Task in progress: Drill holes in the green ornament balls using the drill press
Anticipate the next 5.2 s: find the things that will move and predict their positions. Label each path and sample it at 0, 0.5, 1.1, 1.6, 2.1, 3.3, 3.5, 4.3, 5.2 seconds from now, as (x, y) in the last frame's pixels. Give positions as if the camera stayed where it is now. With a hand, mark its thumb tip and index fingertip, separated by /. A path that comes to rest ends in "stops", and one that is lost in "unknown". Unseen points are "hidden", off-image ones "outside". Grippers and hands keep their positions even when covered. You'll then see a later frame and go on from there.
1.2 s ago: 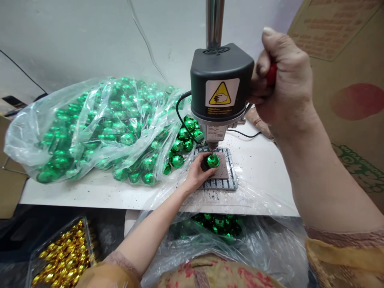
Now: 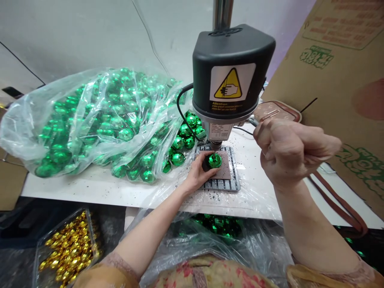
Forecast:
drill press feed lever with red knob: (264, 130) (264, 132) (272, 115) (269, 118) (271, 118) (277, 117) (277, 117) (265, 129) (268, 125)
green ornament ball: (214, 161) (214, 161) (210, 163) (234, 223) hidden hidden hidden hidden hidden
green ornament ball: (178, 158) (178, 158) (178, 158) (178, 158) (183, 157) (212, 159) stops
left hand: (220, 168)/(214, 153) (218, 167)/(214, 153) (216, 168)/(208, 156) (199, 184)/(199, 174) (189, 160)/(184, 149) (217, 165)/(211, 151) stops
right hand: (268, 124)/(280, 156) (257, 142)/(281, 166) (284, 76)/(276, 125) (296, 70)/(287, 124) (295, 73)/(288, 123) (297, 75)/(286, 125) (294, 77)/(288, 125) (273, 128)/(278, 157) (279, 112)/(277, 150)

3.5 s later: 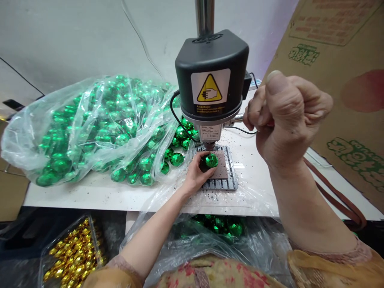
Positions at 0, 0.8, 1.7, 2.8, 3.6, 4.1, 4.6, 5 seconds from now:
drill press feed lever with red knob: (257, 117) (250, 128) (251, 124) (253, 118) (257, 118) (264, 105) (255, 123) (252, 129)
green ornament ball: (177, 158) (177, 158) (177, 158) (181, 159) (204, 161) (210, 160) stops
left hand: (215, 167)/(209, 153) (215, 167)/(209, 153) (215, 167)/(208, 153) (187, 158)/(185, 153) (207, 164)/(207, 153) (215, 166)/(208, 153) stops
right hand: (266, 79)/(268, 124) (254, 127)/(265, 155) (259, 112)/(263, 148) (267, 79)/(261, 125) (270, 80)/(267, 127) (256, 39)/(267, 97) (265, 97)/(263, 141) (259, 126)/(262, 154)

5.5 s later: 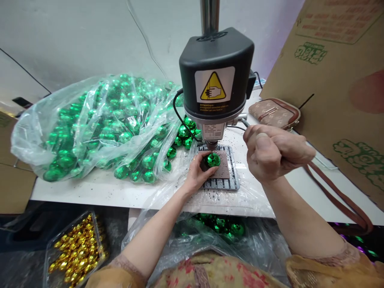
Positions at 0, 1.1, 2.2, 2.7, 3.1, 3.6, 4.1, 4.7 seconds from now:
drill press feed lever with red knob: (254, 132) (257, 115) (264, 115) (265, 113) (259, 124) (255, 130) (252, 135) (258, 117)
green ornament ball: (213, 161) (230, 237) hidden hidden hidden hidden hidden hidden
green ornament ball: hidden hidden (205, 159) (212, 160) (212, 160) (213, 160) (213, 161) (213, 212)
left hand: (217, 166)/(211, 153) (203, 179)/(204, 171) (207, 160)/(203, 151) (217, 165)/(212, 152) (217, 166)/(211, 152) (217, 166)/(212, 153) (218, 167)/(212, 153) (198, 171)/(197, 167)
right hand: (253, 137)/(271, 160) (271, 72)/(270, 117) (277, 69)/(272, 120) (269, 69)/(272, 117) (265, 112)/(267, 149) (255, 134)/(269, 158) (247, 141)/(266, 165) (273, 86)/(265, 131)

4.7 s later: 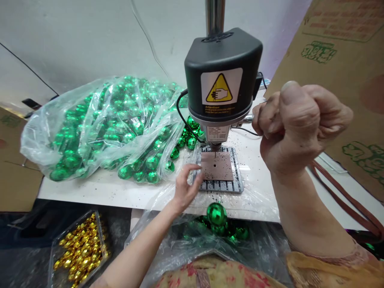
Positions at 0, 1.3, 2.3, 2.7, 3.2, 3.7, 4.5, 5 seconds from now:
drill press feed lever with red knob: (266, 119) (271, 119) (264, 126) (262, 130) (260, 134) (264, 128) (268, 115) (271, 117)
green ornament ball: (191, 143) (212, 161) (217, 162) (216, 161) (217, 162) (216, 162) hidden hidden
green ornament ball: hidden hidden hidden hidden hidden hidden (182, 135) (194, 150)
left hand: (201, 173)/(200, 169) (216, 166)/(211, 152) (222, 169)/(215, 154) (221, 169)/(215, 155) (221, 169)/(215, 154) (222, 168)/(215, 154) (184, 143)/(189, 141) (199, 153)/(192, 143)
right hand: (284, 87)/(273, 134) (289, 90)/(280, 134) (281, 117)/(277, 151) (271, 132)/(277, 158) (260, 141)/(279, 164) (268, 119)/(277, 153) (285, 67)/(283, 116) (288, 64)/(283, 116)

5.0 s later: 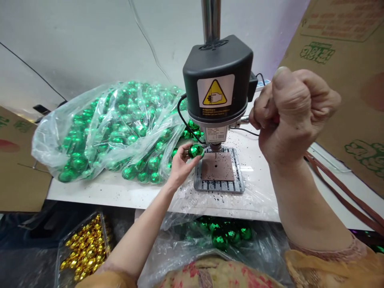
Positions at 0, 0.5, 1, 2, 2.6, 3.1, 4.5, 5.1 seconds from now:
drill press feed lever with red knob: (263, 118) (264, 117) (264, 117) (256, 132) (254, 137) (262, 119) stops
green ornament ball: (195, 151) (211, 158) (216, 162) (216, 162) (216, 162) (217, 177) hidden hidden
green ornament ball: (176, 154) (176, 154) (176, 154) (176, 154) (176, 154) (176, 154) (212, 161) (217, 161)
left hand: (200, 154)/(192, 144) (213, 162)/(209, 149) (221, 168)/(215, 155) (221, 168)/(214, 155) (221, 169)/(214, 156) (223, 186)/(213, 171) (216, 165)/(211, 153) (223, 166)/(217, 154)
right hand: (274, 70)/(275, 117) (278, 72)/(275, 118) (272, 73)/(276, 119) (258, 137)/(277, 160) (248, 145)/(269, 167) (270, 78)/(275, 120) (277, 82)/(276, 127) (272, 79)/(280, 127)

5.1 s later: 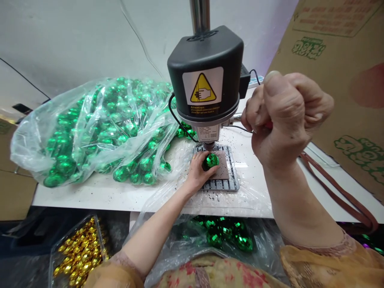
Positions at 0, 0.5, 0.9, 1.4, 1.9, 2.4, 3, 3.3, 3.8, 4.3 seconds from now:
drill press feed lever with red knob: (256, 118) (251, 126) (249, 130) (247, 134) (251, 118) (251, 118) (254, 119) (255, 119) (256, 118) (258, 118)
green ornament ball: (211, 161) (210, 161) (210, 162) (210, 161) (211, 196) hidden hidden hidden hidden hidden
green ornament ball: (166, 167) (166, 167) (166, 167) (166, 167) (166, 167) (163, 165) (193, 158) (197, 161) (199, 165) (203, 163)
left hand: (218, 165)/(212, 152) (216, 165)/(209, 154) (217, 166)/(208, 155) (218, 167)/(209, 155) (214, 187)/(204, 176) (176, 169)/(174, 169) (191, 152)/(193, 150) (202, 162)/(200, 153) (204, 167)/(203, 156) (208, 167)/(203, 154)
right hand: (264, 72)/(273, 126) (264, 118)/(264, 149) (250, 135)/(265, 158) (242, 144)/(264, 167) (262, 74)/(268, 123) (264, 76)/(267, 124) (267, 81)/(263, 127) (266, 83)/(264, 128) (266, 87)/(270, 129) (268, 86)/(270, 132)

